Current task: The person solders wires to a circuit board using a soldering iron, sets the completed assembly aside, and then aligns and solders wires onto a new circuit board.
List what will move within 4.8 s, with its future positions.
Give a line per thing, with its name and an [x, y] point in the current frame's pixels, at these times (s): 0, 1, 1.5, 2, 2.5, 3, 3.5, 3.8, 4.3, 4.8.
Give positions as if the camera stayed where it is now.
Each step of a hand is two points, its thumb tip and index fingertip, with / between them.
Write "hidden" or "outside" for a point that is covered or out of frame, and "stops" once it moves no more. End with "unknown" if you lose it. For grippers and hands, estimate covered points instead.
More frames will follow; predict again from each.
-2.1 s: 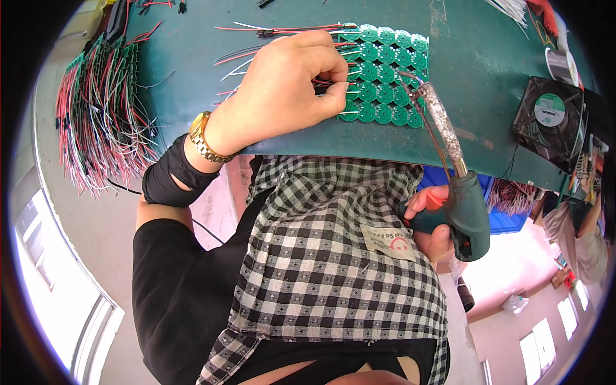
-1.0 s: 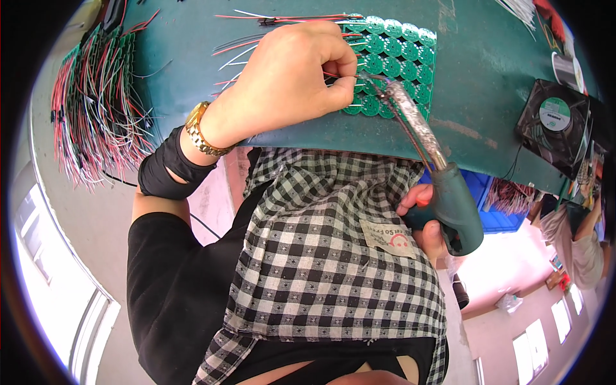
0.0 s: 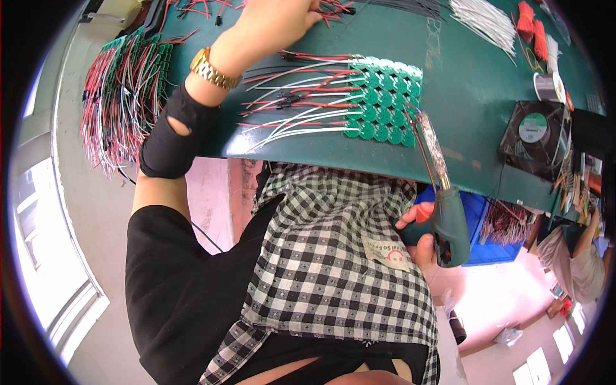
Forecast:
green soldering gun: [446, 193] [445, 191] [445, 186] [442, 181] [449, 183] [433, 202] [433, 197] [428, 198] [422, 204] [439, 215]
red and black connector wire: hidden outside outside outside [332, 86] [326, 120] [334, 119] [329, 119] stops
left hand: [312, 9]/[307, 6] outside outside outside [340, 88]/[341, 84] [337, 124]/[337, 120] [341, 118]/[341, 118] [338, 118]/[337, 117] stops
right hand: [426, 237]/[428, 202] [424, 239]/[425, 202] [427, 235]/[426, 194] [422, 230]/[424, 192] [433, 229]/[428, 191] [428, 250]/[419, 217] [430, 241]/[420, 218] [421, 245]/[407, 219] [410, 239]/[409, 221] [412, 230]/[408, 224]

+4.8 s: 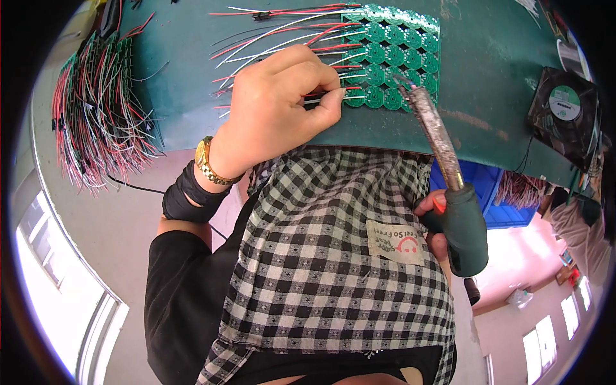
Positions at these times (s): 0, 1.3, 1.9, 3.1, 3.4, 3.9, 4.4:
green soldering gun: [458, 190] [449, 184] [470, 174] [473, 158] [469, 146] [467, 121] [448, 119]
red and black connector wire: [316, 95] [323, 99] [325, 95] [300, 112] stops
small bunch of red wires: hidden hidden hidden outside outside [317, 10] [320, 16]
right hand: [428, 206]/[424, 198] [435, 239]/[429, 192] [448, 229]/[448, 179] [454, 210]/[453, 168] [458, 204]/[449, 160] [455, 196]/[438, 141] [428, 183]/[422, 157]

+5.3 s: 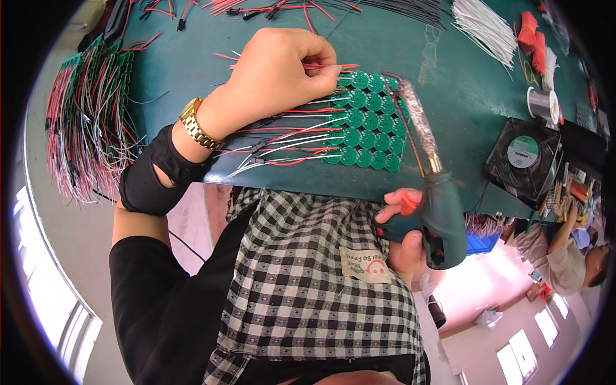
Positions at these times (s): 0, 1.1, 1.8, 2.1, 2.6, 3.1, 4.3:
green soldering gun: [437, 175] [456, 169] [479, 185] [455, 197] [431, 189] [415, 177] [430, 194]
small bunch of red wires: [318, 66] [328, 61] [327, 59] [324, 55] [318, 83] stops
left hand: [329, 67]/[322, 63] [337, 62]/[328, 59] [334, 61]/[325, 58] [334, 56]/[332, 51] [330, 86]/[324, 84] [330, 91]/[324, 83] [329, 84]/[324, 80]
right hand: [415, 240]/[410, 187] [437, 228]/[426, 181] [447, 243]/[440, 191] [413, 233]/[430, 198] [400, 233]/[405, 203] [388, 222]/[392, 197] [400, 233]/[399, 207]

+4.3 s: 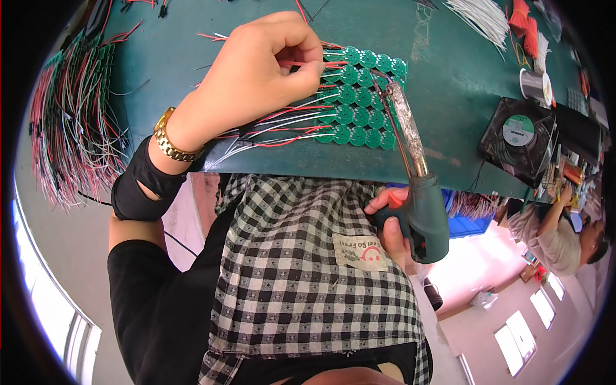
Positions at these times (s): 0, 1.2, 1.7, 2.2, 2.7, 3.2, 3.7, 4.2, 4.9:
green soldering gun: [423, 178] [431, 186] [427, 191] [402, 192] [426, 200] [432, 194] [425, 186] [429, 197] [406, 205]
small bunch of red wires: [301, 64] [302, 82] [305, 90] [304, 102] [306, 104] [291, 101] [276, 98] [276, 98] hidden
single red wire: hidden hidden hidden hidden hidden hidden outside outside [304, 119]
left hand: [311, 66]/[304, 62] [303, 80]/[300, 76] [316, 91]/[308, 84] [309, 103]/[303, 95] [308, 102]/[304, 96] [305, 100]/[302, 94] outside outside [314, 118]/[311, 117]
right hand: [392, 220]/[390, 192] [396, 225]/[408, 192] [397, 230]/[403, 198] [379, 234]/[377, 214] [393, 240]/[394, 212] [399, 235]/[407, 201] [388, 221]/[395, 197] [395, 236]/[397, 211] [387, 250]/[384, 223]

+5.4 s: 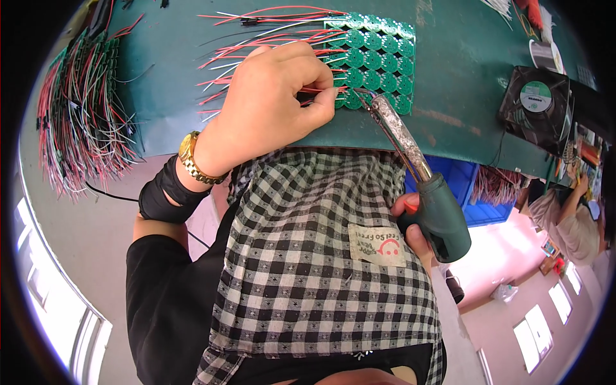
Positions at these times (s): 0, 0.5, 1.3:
green soldering gun: [428, 181] [425, 183] [499, 184]
right hand: [406, 230]/[404, 201] [405, 229]/[402, 206] [462, 230]/[475, 186]

